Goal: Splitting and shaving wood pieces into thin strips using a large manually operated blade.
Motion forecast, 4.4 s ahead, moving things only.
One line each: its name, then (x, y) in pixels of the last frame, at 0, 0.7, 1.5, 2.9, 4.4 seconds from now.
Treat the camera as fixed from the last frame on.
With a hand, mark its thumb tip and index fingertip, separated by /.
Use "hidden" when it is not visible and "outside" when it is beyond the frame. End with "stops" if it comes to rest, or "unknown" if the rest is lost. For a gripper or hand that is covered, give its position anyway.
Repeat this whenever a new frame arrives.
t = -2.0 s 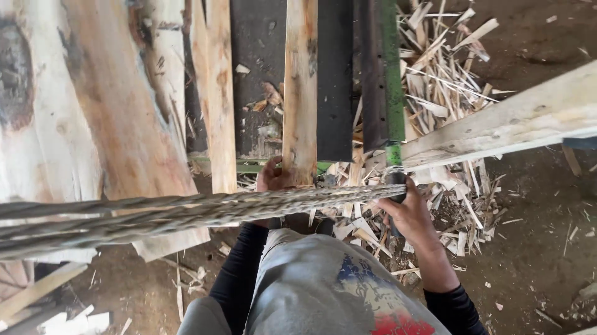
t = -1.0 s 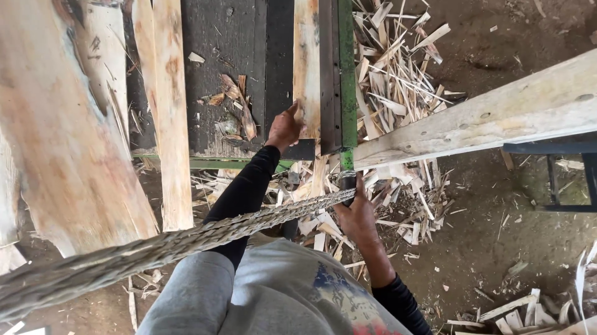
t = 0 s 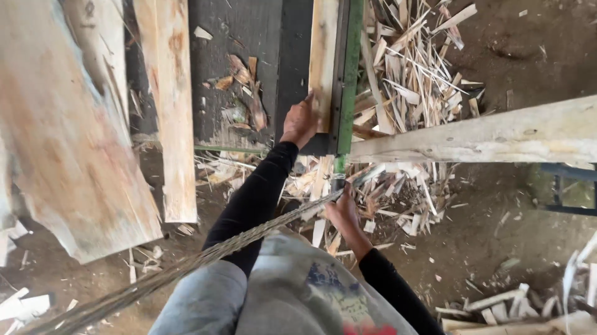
green lever blade with black handle: (347, 84) (360, 70) (361, 72) (354, 85) (370, 43)
straight pale wood strip: (323, 61) (273, 64) (238, 71) (227, 58) (233, 142)
long pale wood strip: (177, 107) (177, 107) (177, 107) (177, 107) (92, 15)
left hand: (319, 122)/(313, 94) (217, 149)/(219, 141) (194, 104)/(204, 68) (182, 87)/(193, 58) (234, 179)/(240, 171)
right hand: (331, 203)/(346, 186) (348, 209)/(359, 187) (360, 212)/(369, 181) (342, 198)/(357, 182) (255, 226)/(274, 201)

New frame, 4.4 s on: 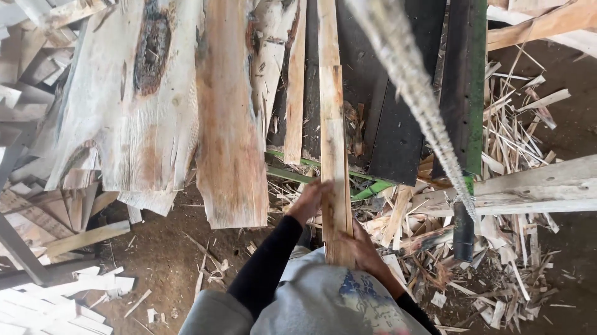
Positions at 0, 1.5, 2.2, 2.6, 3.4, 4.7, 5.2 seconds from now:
green lever blade with black handle: (465, 98) (465, 98) (465, 98) (465, 98) (465, 98) (453, 109) (439, 114)
narrow tan wood strip: (296, 88) (296, 88) (310, 91) (347, 123) (348, 174) (352, 131) (327, 127)
left hand: (332, 184)/(333, 183) (183, 192)/(185, 179) (293, 175)/(292, 166) (323, 180)/(324, 171) (292, 204)/(297, 193) (321, 105)/(326, 104) (303, 136)/(307, 132)
right hand: (338, 231)/(352, 218) (278, 176)/(294, 157) (311, 180)/(310, 180) (321, 223)/(322, 211) (367, 179)/(365, 182) (436, 223)/(449, 203) (416, 225)/(432, 215)

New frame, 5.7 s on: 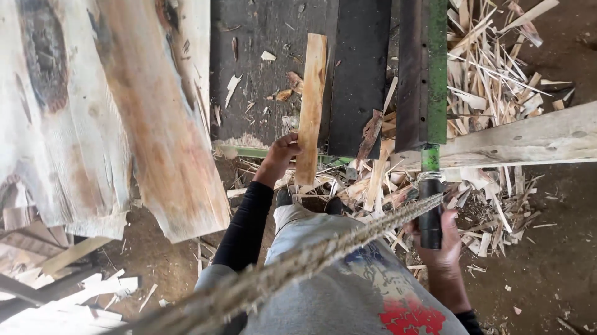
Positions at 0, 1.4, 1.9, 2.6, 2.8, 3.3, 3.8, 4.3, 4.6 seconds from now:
green lever blade with black handle: (424, 79) (418, 87) (418, 87) (422, 79) (415, 80) (404, 84) (392, 84) (406, 71) (357, 22)
narrow tan wood strip: (312, 108) (349, 113) (356, 90) (369, 76) (372, 75) (370, 77) (370, 76) (298, 91) (285, 108)
left hand: (301, 147)/(306, 136) (346, 157)/(334, 134) (352, 139)/(345, 106) (360, 118)/(363, 86) (358, 110)/(365, 80) (359, 111)/(363, 80) (360, 106)/(360, 79) (311, 134)/(311, 123) (291, 150)/(293, 138)
right hand: (436, 211)/(419, 196) (366, 167)/(364, 170) (402, 183)/(399, 181) (412, 221)/(430, 181) (407, 218)/(422, 182) (397, 213)/(412, 181) (381, 208)/(395, 182) (388, 206)/(404, 186) (400, 206)/(397, 193)

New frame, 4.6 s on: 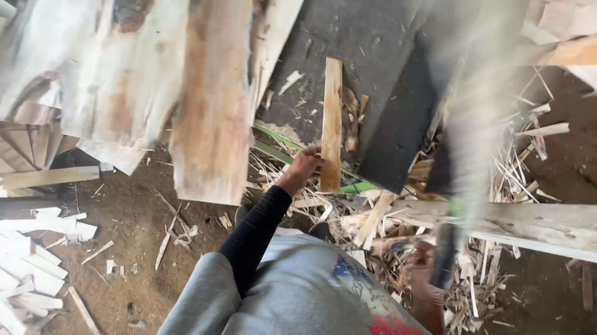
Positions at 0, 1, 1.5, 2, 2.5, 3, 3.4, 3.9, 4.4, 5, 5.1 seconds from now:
green lever blade with black handle: (457, 130) (457, 130) (457, 130) (457, 130) (457, 130) (457, 130) (457, 130) (457, 130) (457, 130) (496, 116) (500, 114)
wide brownish veneer sheet with bark edge: (215, 93) (215, 93) (193, 70) (180, 68) (195, 64) (233, 27) (290, 66) (302, 91) (379, 132) (429, 111) (434, 110)
left hand: (323, 162)/(327, 153) (169, 129)/(150, 116) (175, 158)/(157, 138) (181, 164)/(168, 145) (212, 162)/(214, 149) (256, 140)/(264, 108) (258, 165)/(250, 136) (264, 192)/(269, 183) (301, 206)/(307, 203) (335, 205)/(337, 196) (341, 199)/(340, 186)
right hand: (409, 246)/(406, 234) (295, 182)/(301, 175) (259, 178)/(269, 169) (248, 183)/(254, 174) (244, 184)/(272, 165) (250, 190)/(271, 162) (277, 207)/(281, 194) (287, 203)/(309, 203) (314, 238)/(328, 223) (441, 255)/(433, 243) (435, 252)/(440, 238)

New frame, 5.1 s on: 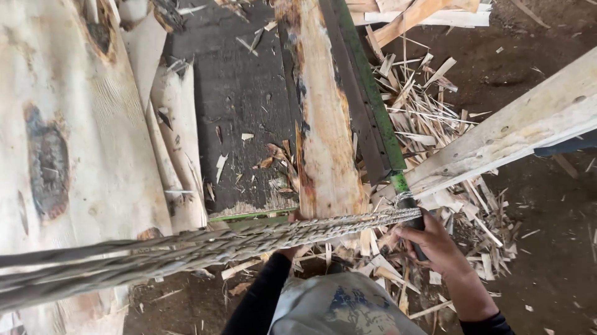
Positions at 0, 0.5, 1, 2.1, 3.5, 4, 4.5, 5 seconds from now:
green lever blade with black handle: (364, 98) (345, 111) (354, 110) (359, 98) (354, 107) (346, 109) stops
wide brownish veneer sheet with bark edge: (324, 121) (315, 119) (296, 127) (301, 126) (285, 142) (246, 162) (225, 166) (155, 212)
left hand: (315, 228)/(308, 218) (318, 201)/(304, 195) (291, 223)/(274, 212) (291, 170)/(288, 160) (278, 221)/(267, 203) (202, 273)/(197, 264) (131, 306)/(97, 305) (78, 322)/(72, 304)
right hand: (399, 229)/(398, 213) (374, 237)/(384, 219) (391, 241)/(393, 218) (385, 237)/(390, 227) (388, 234)/(396, 215) (294, 223)/(294, 191) (186, 215)/(197, 212) (210, 209)/(203, 185)

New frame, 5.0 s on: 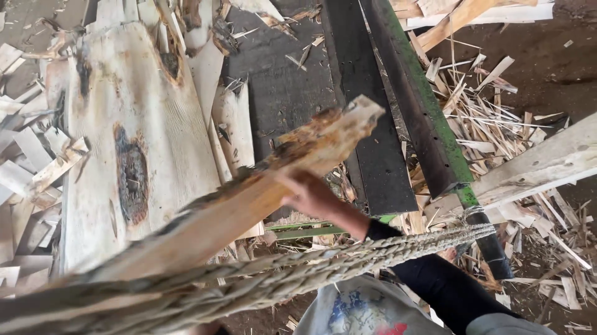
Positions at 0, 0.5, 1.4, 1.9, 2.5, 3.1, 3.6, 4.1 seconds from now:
green lever blade with black handle: (422, 107) (422, 107) (422, 107) (421, 99) (407, 104) (403, 111) (402, 113) (401, 107)
wide brownish veneer sheet with bark edge: (233, 205) (221, 177) (373, 160) (382, 158) (383, 165) stops
left hand: (169, 301)/(162, 284) (180, 166)/(186, 162) (359, 195)/(352, 178) (371, 194)/(360, 177) (371, 176)/(360, 159) (370, 173)/(358, 157) stops
right hand: (282, 204)/(277, 181) (364, 236)/(364, 224) (468, 230)/(461, 225) (460, 235)/(463, 212) (445, 238)/(452, 213) (443, 239)/(449, 211) (448, 240)/(446, 216) (447, 234)/(447, 215)

